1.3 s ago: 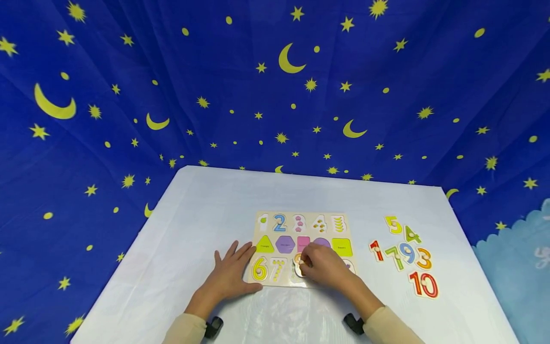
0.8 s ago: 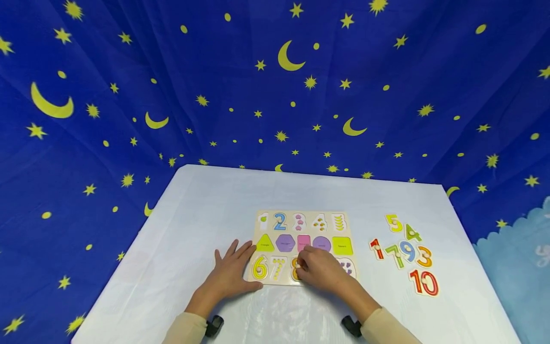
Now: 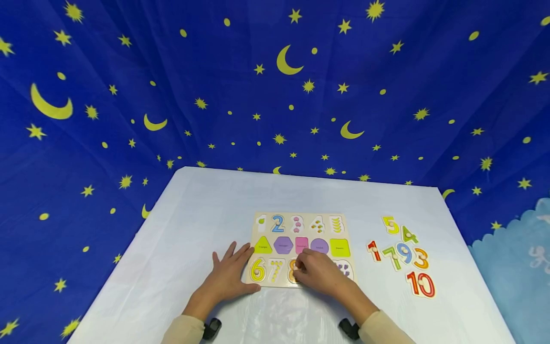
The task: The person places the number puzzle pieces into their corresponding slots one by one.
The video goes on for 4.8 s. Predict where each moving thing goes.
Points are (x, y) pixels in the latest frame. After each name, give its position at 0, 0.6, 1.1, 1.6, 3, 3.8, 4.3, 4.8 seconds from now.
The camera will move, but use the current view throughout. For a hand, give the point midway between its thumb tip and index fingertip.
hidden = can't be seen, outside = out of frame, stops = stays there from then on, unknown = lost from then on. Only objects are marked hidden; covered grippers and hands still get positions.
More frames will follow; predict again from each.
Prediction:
right hand: (294, 271) (307, 260) (322, 253) (338, 246) (380, 234) (390, 226) stops

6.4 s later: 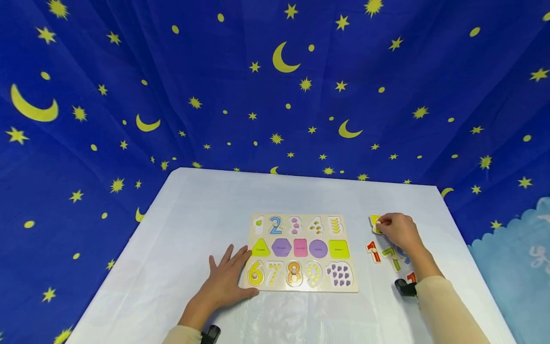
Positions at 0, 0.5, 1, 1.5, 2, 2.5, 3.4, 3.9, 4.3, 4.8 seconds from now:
yellow number 5 puzzle piece: (377, 225) (371, 223) (363, 222) (355, 223) (348, 222) (339, 223) stops
right hand: (378, 224) (371, 223) (364, 222) (355, 223) (348, 221) (338, 223) (334, 226) (345, 227) (352, 233) (364, 241)

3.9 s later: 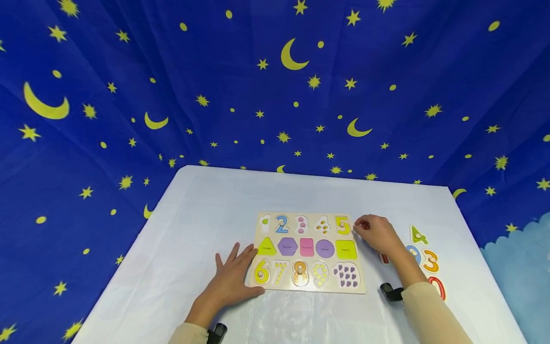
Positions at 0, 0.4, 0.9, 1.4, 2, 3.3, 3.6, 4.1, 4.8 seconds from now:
red number 1 puzzle piece: (384, 257) (384, 257) (384, 257) (384, 257) (382, 253) (380, 249) (373, 246) (360, 241) (348, 238)
right hand: (353, 228) (359, 234) (372, 242) (380, 249) (379, 254) (378, 248) (372, 245) (359, 239) (347, 237)

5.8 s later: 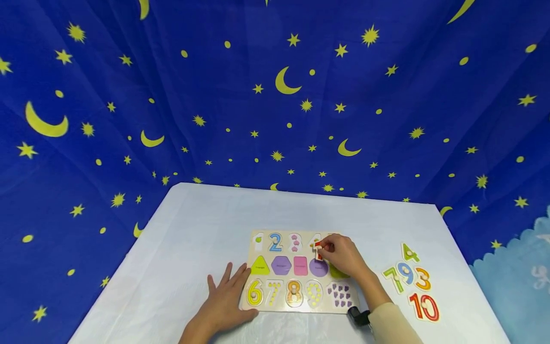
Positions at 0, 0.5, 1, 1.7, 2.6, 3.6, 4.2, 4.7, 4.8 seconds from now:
red number 1 puzzle piece: (318, 250) (309, 250) (301, 248) (288, 243) (271, 240) (261, 242) stops
right hand: (318, 250) (308, 249) (300, 247) (288, 242) (270, 238) (260, 241) (257, 242) (258, 239) (259, 236)

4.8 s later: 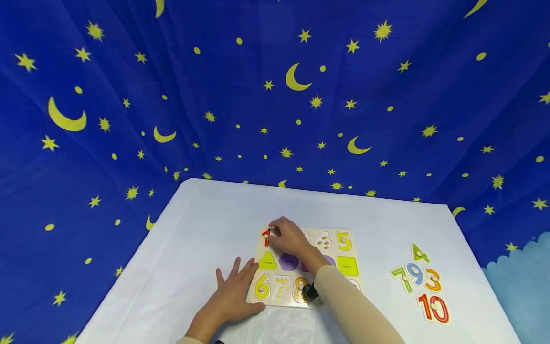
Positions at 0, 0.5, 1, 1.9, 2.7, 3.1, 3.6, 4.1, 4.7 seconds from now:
right hand: (267, 232) (271, 232) (285, 232) (308, 240) (315, 241) (320, 245) (329, 249) (341, 252) (350, 256)

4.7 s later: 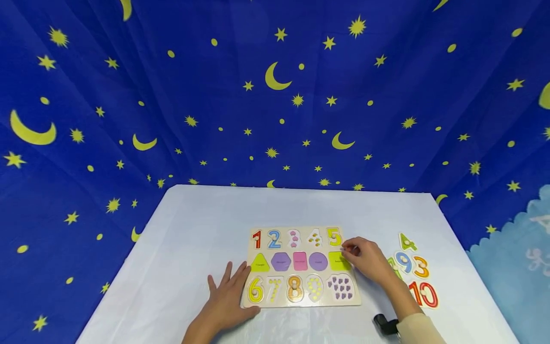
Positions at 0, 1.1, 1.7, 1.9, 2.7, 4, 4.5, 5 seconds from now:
green number 7 puzzle piece: (394, 267) (394, 267) (394, 267) (394, 267) (391, 268) (376, 267) (373, 267) (364, 266)
right hand: (341, 251) (362, 253) (386, 266) (390, 269) (395, 271) (377, 269) (374, 268) (365, 267)

